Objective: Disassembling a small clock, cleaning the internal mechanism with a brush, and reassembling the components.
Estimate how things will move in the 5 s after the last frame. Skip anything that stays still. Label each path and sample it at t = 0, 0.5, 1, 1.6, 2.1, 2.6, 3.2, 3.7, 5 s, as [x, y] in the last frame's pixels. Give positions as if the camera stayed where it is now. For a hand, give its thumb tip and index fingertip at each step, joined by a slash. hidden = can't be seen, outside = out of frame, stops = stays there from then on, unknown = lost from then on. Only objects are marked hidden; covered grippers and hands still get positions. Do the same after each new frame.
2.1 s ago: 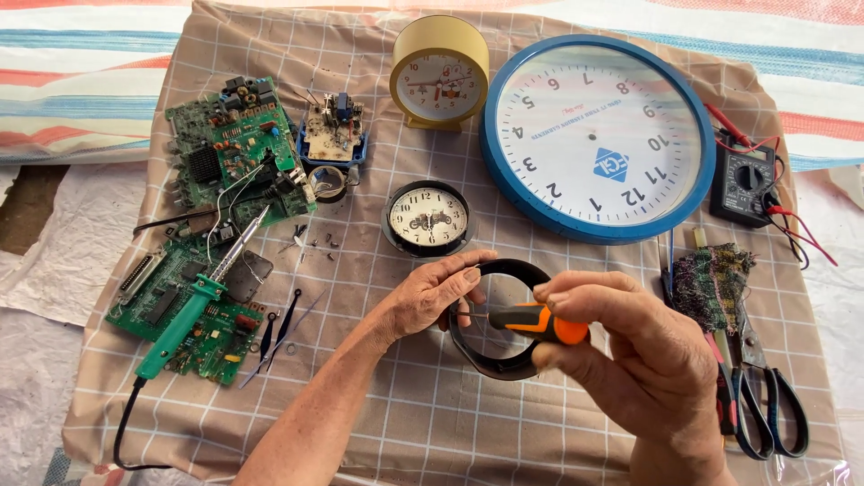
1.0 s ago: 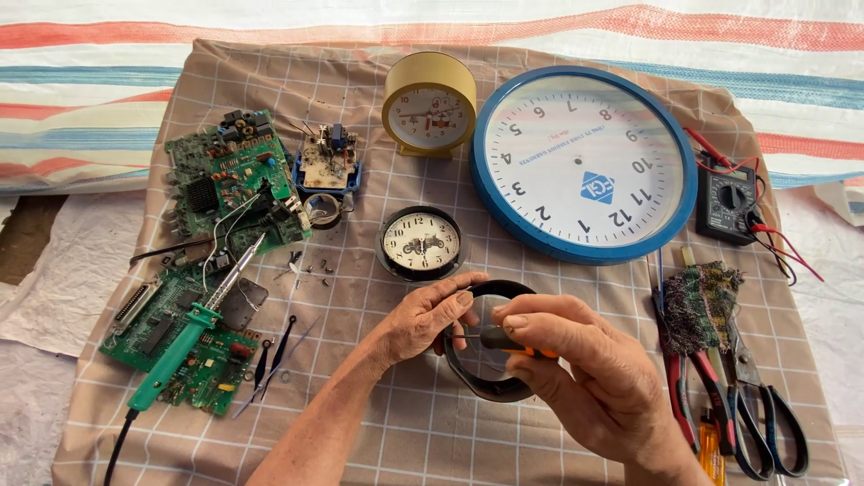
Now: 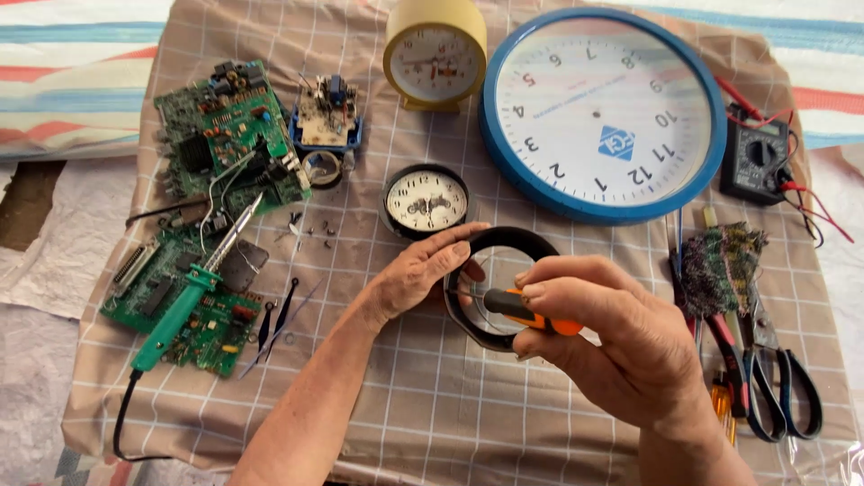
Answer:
orange and black screwdriver: [514, 306] [524, 301] [522, 307] [514, 307] [674, 239] [601, 221] [589, 216] [586, 218] [581, 218]
right hand: [519, 344]/[539, 297] [535, 341]/[571, 281] [529, 345]/[568, 291] [512, 343]/[524, 283] [694, 247]/[683, 219] [607, 231]/[653, 183] [592, 222]/[634, 180] [590, 227]/[631, 182] [604, 227]/[634, 154]

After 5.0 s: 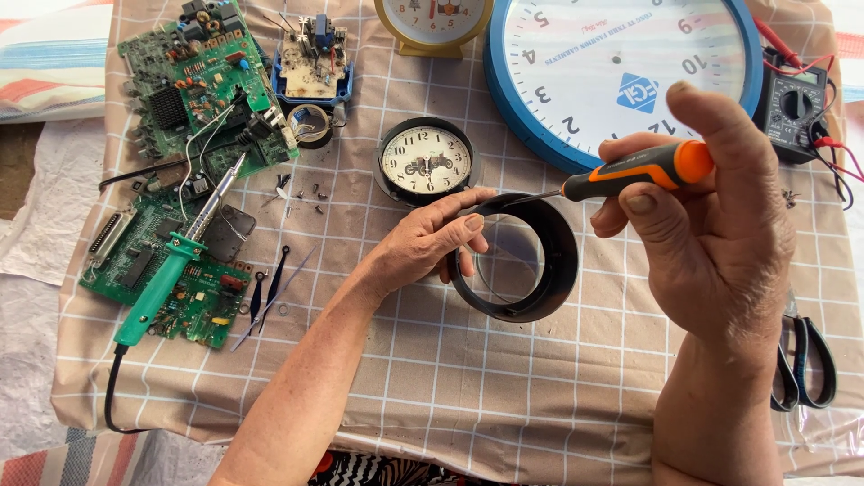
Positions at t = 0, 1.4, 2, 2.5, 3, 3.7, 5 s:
orange and black screwdriver: [610, 181] [586, 193] [590, 194] [592, 193] [583, 196] [590, 199] [677, 222]
right hand: [638, 192]/[682, 101] [628, 214]/[637, 160] [622, 220]/[641, 162] [627, 215]/[628, 156] [618, 220]/[612, 173] [599, 223]/[634, 166] [703, 238]/[747, 174]

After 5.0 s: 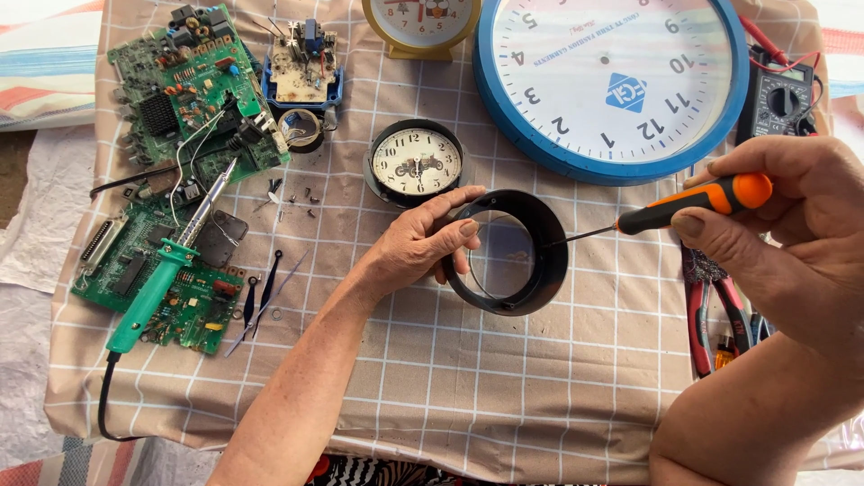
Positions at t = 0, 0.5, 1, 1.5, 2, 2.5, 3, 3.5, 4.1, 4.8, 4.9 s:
black ring-shaped clock casing: [505, 252] [504, 252] [505, 253] [506, 258] [509, 260] [508, 260] [508, 258] [498, 231] stops
orange and black screwdriver: [661, 215] [660, 216] [657, 217] [650, 241] [662, 267] [656, 267] [645, 251] [640, 234] [615, 286] [595, 288] [595, 288]
left hand: [471, 226]/[484, 192] [470, 225]/[482, 193] [469, 226]/[485, 194] [474, 236]/[489, 194] [476, 239]/[487, 195] [476, 238]/[489, 195] [474, 238]/[489, 195] [459, 221]/[466, 172] stops
right hand: [687, 230]/[727, 166] [686, 232]/[724, 169] [681, 229]/[705, 167] [675, 261]/[709, 203] [691, 319]/[712, 265] [695, 319]/[694, 260] [715, 282]/[682, 252] [671, 278]/[666, 220] [645, 333]/[640, 256] [607, 331]/[606, 264] [609, 332]/[605, 267]

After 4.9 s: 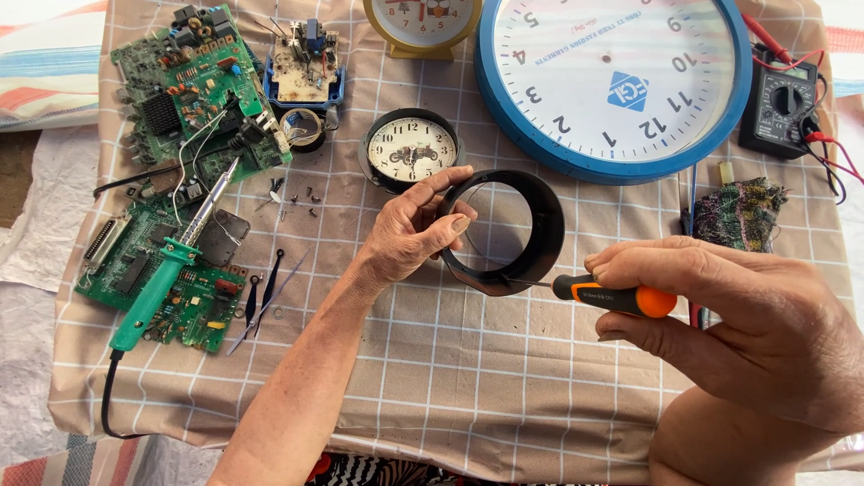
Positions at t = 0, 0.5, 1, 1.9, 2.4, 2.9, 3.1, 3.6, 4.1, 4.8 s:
orange and black screwdriver: [594, 290] [587, 324] [586, 340] [576, 349] [570, 338] [562, 277] [546, 280] [532, 281] [506, 293] [512, 287]
right hand: [609, 335]/[604, 269] [621, 388]/[600, 359] [646, 436]/[593, 366] [622, 442]/[597, 371] [611, 438]/[587, 373] [618, 352]/[616, 263] [589, 342]/[590, 273] [566, 344]/[567, 273] [550, 345]/[536, 292] [535, 344]/[548, 289]

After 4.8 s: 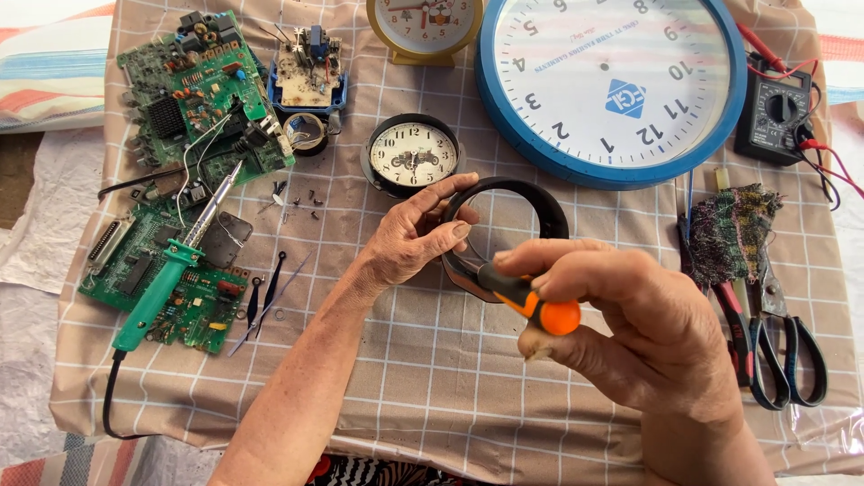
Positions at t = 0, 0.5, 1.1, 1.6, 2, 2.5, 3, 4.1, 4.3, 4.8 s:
orange and black screwdriver: [512, 289] [507, 298] [512, 289] [511, 295] [511, 299] [606, 226] [526, 239] [532, 253] [541, 251] [553, 250]
left hand: [462, 231]/[472, 180] [462, 230]/[473, 180] [463, 230]/[474, 179] [464, 228]/[474, 178] [463, 228]/[474, 179] [452, 208]/[470, 170] [448, 201]/[464, 166] [460, 227]/[471, 178] stops
right hand: [534, 345]/[547, 291] [533, 357]/[541, 308] [526, 337]/[555, 285] [523, 354]/[546, 300] [517, 358]/[526, 304] [640, 251]/[679, 198] [536, 265]/[544, 215] [543, 282]/[543, 230] [555, 274]/[553, 227] [568, 270]/[568, 224]

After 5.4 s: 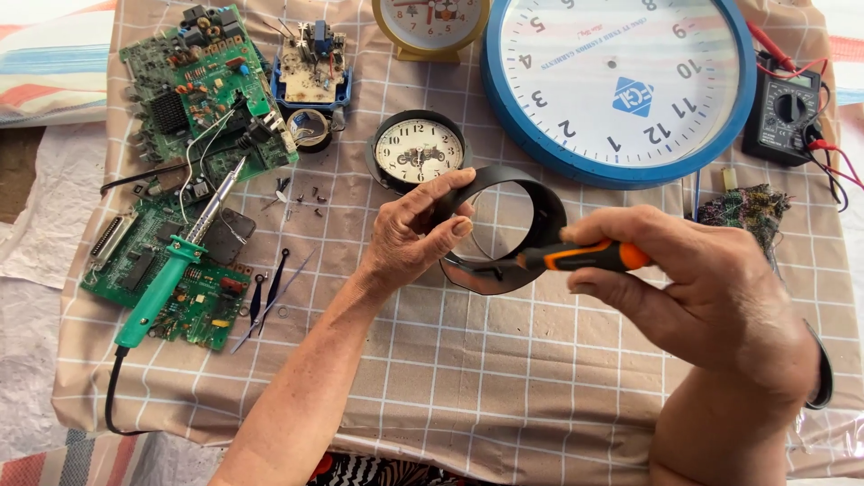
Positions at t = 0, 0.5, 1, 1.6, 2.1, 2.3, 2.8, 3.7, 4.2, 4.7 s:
black ring-shaped clock casing: [499, 229] [499, 232] [474, 220] [471, 215] [474, 217] [474, 216] [475, 215] [477, 220] [479, 222] [490, 224]
orange and black screwdriver: [563, 258] [562, 256] [625, 235] [580, 224] [580, 226] [578, 223] [568, 235] [561, 213] [552, 237] [578, 248]
left hand: [467, 225]/[467, 177] [465, 224]/[466, 178] [448, 207]/[441, 163] [454, 211]/[438, 162] [454, 210]/[440, 164] [454, 209]/[441, 161] [457, 211]/[439, 163] [446, 199]/[448, 164] [443, 196]/[449, 166] [432, 187]/[450, 165]
right hand: [577, 290]/[574, 236] [570, 287]/[568, 235] [635, 264]/[655, 211] [573, 262]/[587, 206] [567, 260]/[583, 206] [565, 254]/[584, 203] [554, 268]/[569, 219] [553, 253]/[573, 197] [546, 281]/[544, 230] [582, 299]/[606, 231]

